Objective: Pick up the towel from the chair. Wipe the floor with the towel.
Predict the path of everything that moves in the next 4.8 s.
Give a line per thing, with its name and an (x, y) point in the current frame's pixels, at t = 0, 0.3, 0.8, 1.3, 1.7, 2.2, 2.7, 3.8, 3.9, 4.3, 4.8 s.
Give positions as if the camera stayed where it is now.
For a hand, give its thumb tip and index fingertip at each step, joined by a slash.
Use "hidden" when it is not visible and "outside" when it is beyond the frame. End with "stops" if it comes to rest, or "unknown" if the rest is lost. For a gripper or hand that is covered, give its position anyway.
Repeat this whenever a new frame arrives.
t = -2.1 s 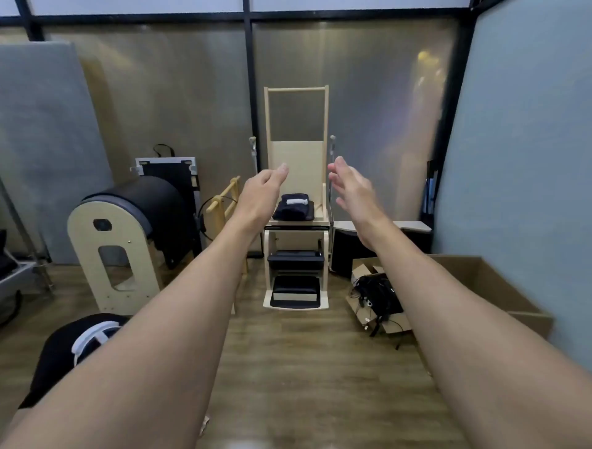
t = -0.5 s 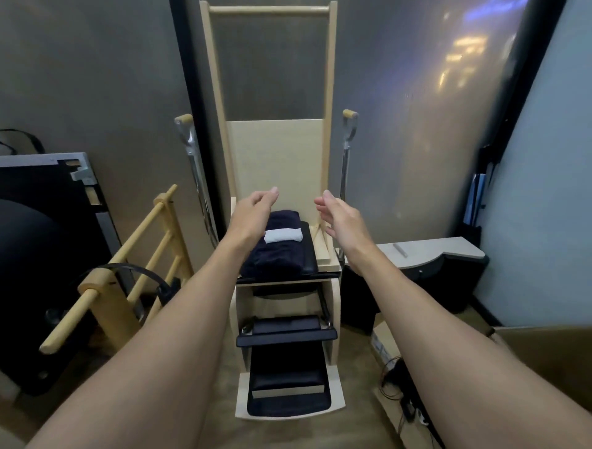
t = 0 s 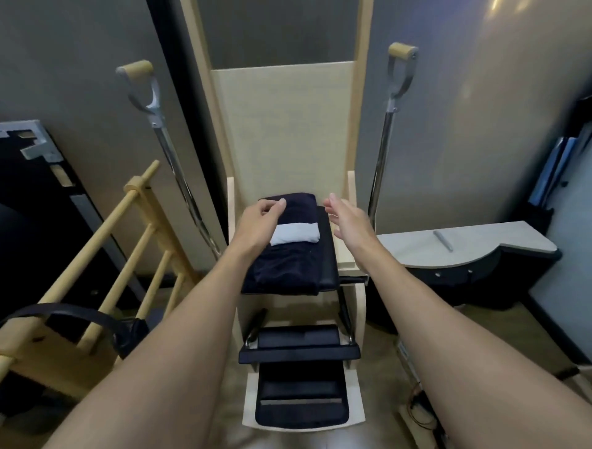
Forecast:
small white towel: (295, 233) (295, 233) (293, 231) (321, 185) (436, 184) outside hidden hidden hidden hidden outside
left hand: (284, 197)/(285, 204) (282, 195)/(282, 200) (284, 225)/(272, 229) (296, 172)/(300, 177) (428, 160)/(422, 161) outside unknown
right hand: (328, 192)/(319, 198) (310, 193)/(309, 197) (306, 225)/(313, 226) (348, 179)/(345, 182) (477, 162)/(479, 172) unknown

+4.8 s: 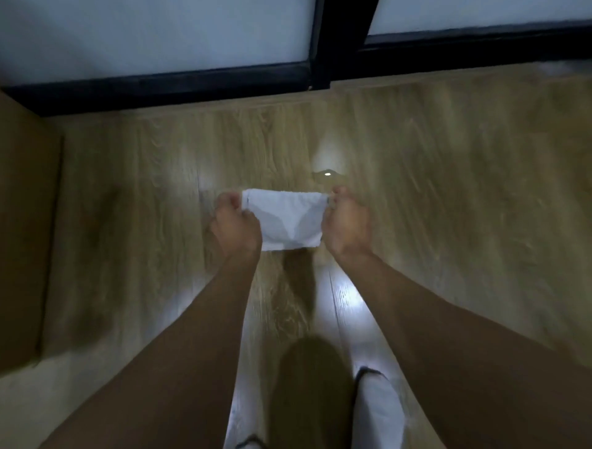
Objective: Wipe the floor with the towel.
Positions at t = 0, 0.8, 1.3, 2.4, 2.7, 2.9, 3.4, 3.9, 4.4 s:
small white towel: (287, 219) (259, 215) (240, 221) (169, 228) (136, 207) (164, 264) (158, 245) (130, 195) (134, 161)
left hand: (248, 210)/(242, 197) (191, 208)/(182, 189) (189, 210)/(177, 187) (143, 229)/(126, 214) (124, 218)/(101, 205) (159, 287)/(131, 272) (152, 250)/(125, 234) (127, 203)/(103, 183) (126, 164)/(103, 144)
right hand: (318, 210)/(319, 191) (249, 225)/(245, 198) (226, 236)/(224, 210) (157, 239)/(143, 219) (134, 238)/(112, 203) (166, 282)/(142, 266) (159, 272)/(130, 242) (132, 223)/(108, 191) (130, 181)/(107, 153)

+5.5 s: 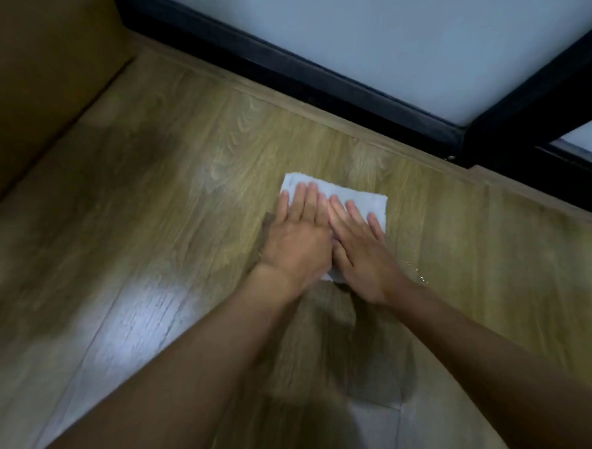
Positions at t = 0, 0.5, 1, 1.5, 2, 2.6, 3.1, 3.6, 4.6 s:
small white towel: (331, 231) (357, 221) (411, 257) (446, 302) (447, 308) (419, 278) (395, 204) (417, 226) (276, 330)
left hand: (320, 225)/(312, 187) (354, 225)/(349, 187) (403, 251)/(402, 214) (444, 296)/(439, 258) (447, 305)/(438, 261) (412, 273)/(395, 231) (380, 205)/(359, 175) (407, 240)/(380, 199) (272, 353)/(212, 331)
right hand: (332, 236)/(325, 201) (366, 230)/(361, 198) (412, 256)/(409, 225) (448, 306)/(450, 271) (452, 313)/(451, 278) (422, 287)/(414, 252) (396, 210)/(379, 187) (415, 227)/(395, 206) (277, 340)/(239, 324)

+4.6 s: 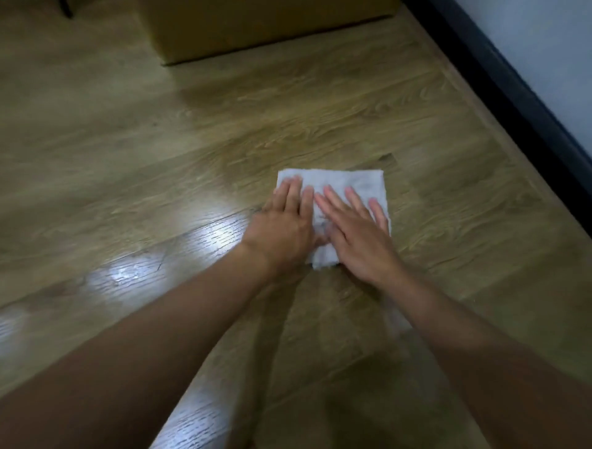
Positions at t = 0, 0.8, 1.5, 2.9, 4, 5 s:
small white towel: (334, 217) (304, 187) (268, 229) (297, 248) (323, 227) (375, 199)
left hand: (319, 226)/(300, 180) (293, 199)/(276, 162) (257, 254)/(238, 213) (223, 250)/(209, 224) (243, 251)/(224, 222) (317, 249)/(301, 217)
right hand: (330, 219)/(316, 192) (297, 189)/(287, 163) (262, 253)/(250, 221) (261, 280)/(261, 236) (286, 245)/(290, 205) (342, 202)/(352, 168)

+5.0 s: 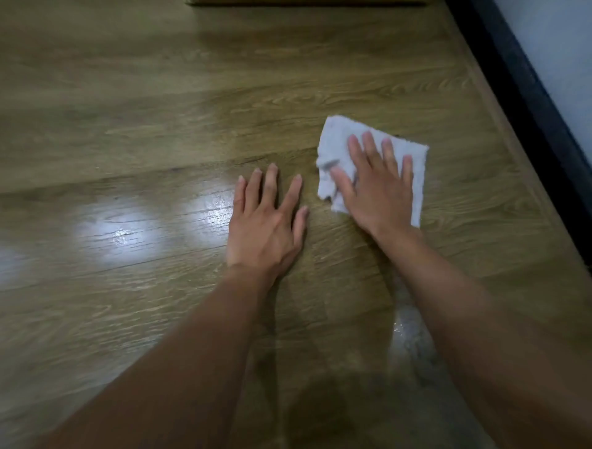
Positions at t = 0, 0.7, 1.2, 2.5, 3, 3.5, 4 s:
small white towel: (372, 173) (466, 195) (496, 194) (250, 263) (242, 269) (253, 251) (277, 269)
left hand: (303, 208)/(293, 175) (347, 219)/(296, 164) (348, 220)/(311, 163) (175, 292)/(178, 248) (167, 277)/(184, 251) (168, 289)/(176, 250) (185, 281)/(175, 250)
right hand: (338, 169)/(355, 139) (438, 180)/(454, 156) (464, 182)/(486, 161) (207, 287)/(225, 237) (199, 284)/(212, 234) (209, 267)/(225, 218) (237, 269)/(256, 223)

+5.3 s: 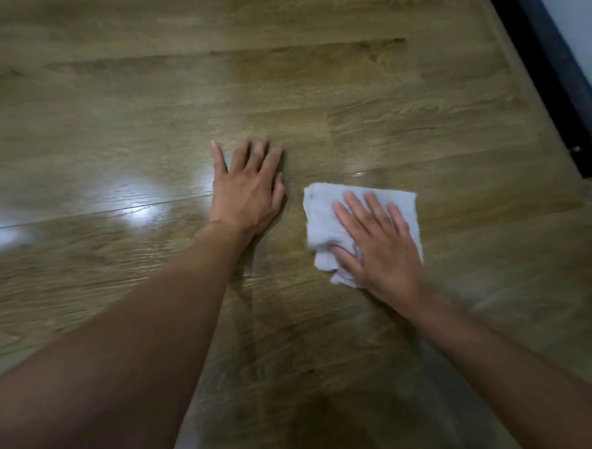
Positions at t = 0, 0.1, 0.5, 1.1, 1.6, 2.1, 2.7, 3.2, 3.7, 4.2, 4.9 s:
small white towel: (364, 236) (372, 211) (364, 228) (390, 225) (412, 238) (436, 235) (455, 244) (473, 255) (502, 231) (538, 206) (542, 272)
left hand: (277, 178)/(275, 147) (280, 180)/(279, 149) (294, 189)/(291, 163) (319, 202)/(314, 175) (357, 206)/(345, 190) (379, 204)/(381, 179) (393, 236)/(399, 176) (389, 239)/(405, 184) (405, 244)/(403, 178) (405, 242)/(428, 183) (395, 241)/(412, 184)
right hand: (335, 235)/(340, 195) (342, 213)/(347, 177) (336, 233)/(341, 196) (368, 227)/(367, 191) (386, 229)/(393, 193) (408, 237)/(411, 201) (427, 241)/(433, 205) (442, 258)/(452, 221) (473, 231)/(489, 199) (506, 212)/(521, 183) (517, 272)/(540, 245)

